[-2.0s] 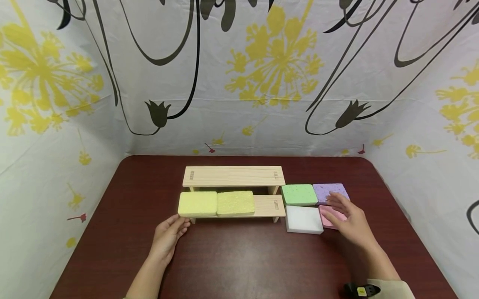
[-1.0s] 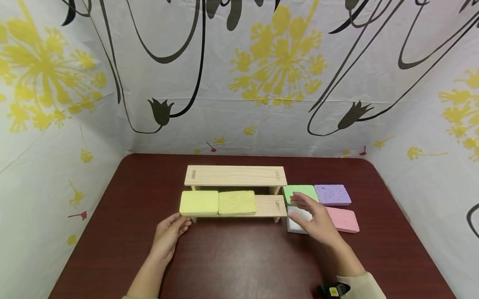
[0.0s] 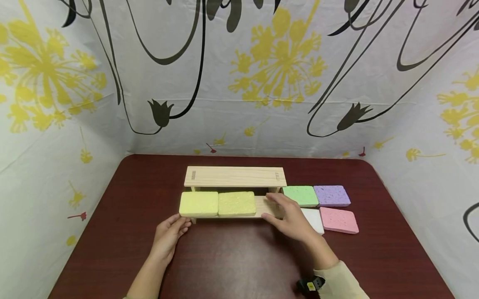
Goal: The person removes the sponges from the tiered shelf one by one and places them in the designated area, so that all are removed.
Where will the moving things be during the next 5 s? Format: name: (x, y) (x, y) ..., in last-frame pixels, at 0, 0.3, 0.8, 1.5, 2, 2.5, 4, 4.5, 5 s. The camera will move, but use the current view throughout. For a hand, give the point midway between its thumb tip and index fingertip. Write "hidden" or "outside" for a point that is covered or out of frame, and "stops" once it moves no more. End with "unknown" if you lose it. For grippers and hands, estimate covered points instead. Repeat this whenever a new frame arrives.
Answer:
darker yellow textured sponge: (237, 203) (237, 203) (237, 203) (237, 203) (239, 206) (244, 208) (270, 220) (281, 226) (294, 230)
right hand: (268, 205) (263, 204) (256, 204) (251, 202) (254, 205) (257, 209) (283, 223) (294, 229) (307, 233)

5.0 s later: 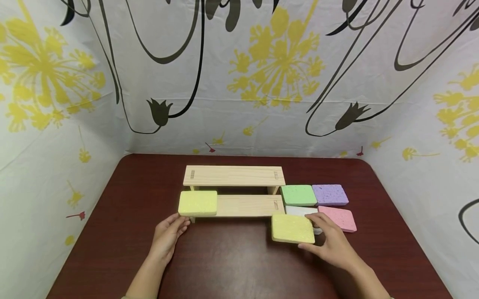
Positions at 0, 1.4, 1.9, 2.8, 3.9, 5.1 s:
darker yellow textured sponge: (293, 228) (309, 248) stops
right hand: (305, 231) (323, 245) (316, 226) (283, 208) (255, 207) (231, 203)

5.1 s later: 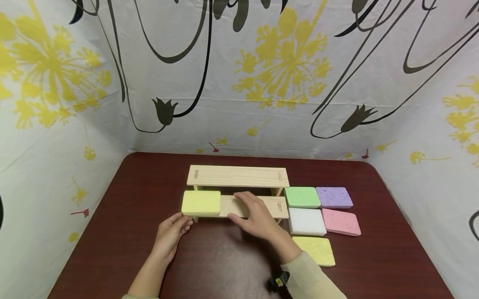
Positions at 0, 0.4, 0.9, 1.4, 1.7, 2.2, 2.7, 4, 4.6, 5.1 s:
pale yellow sponge: (201, 203) (201, 203) (201, 203) (201, 203) (201, 203) (204, 203) (217, 208) (283, 226) (328, 236) (353, 247)
right hand: (235, 204) (230, 203) (226, 202) (220, 202) (217, 202) (219, 203) (233, 208) (298, 228) (343, 239) (369, 249)

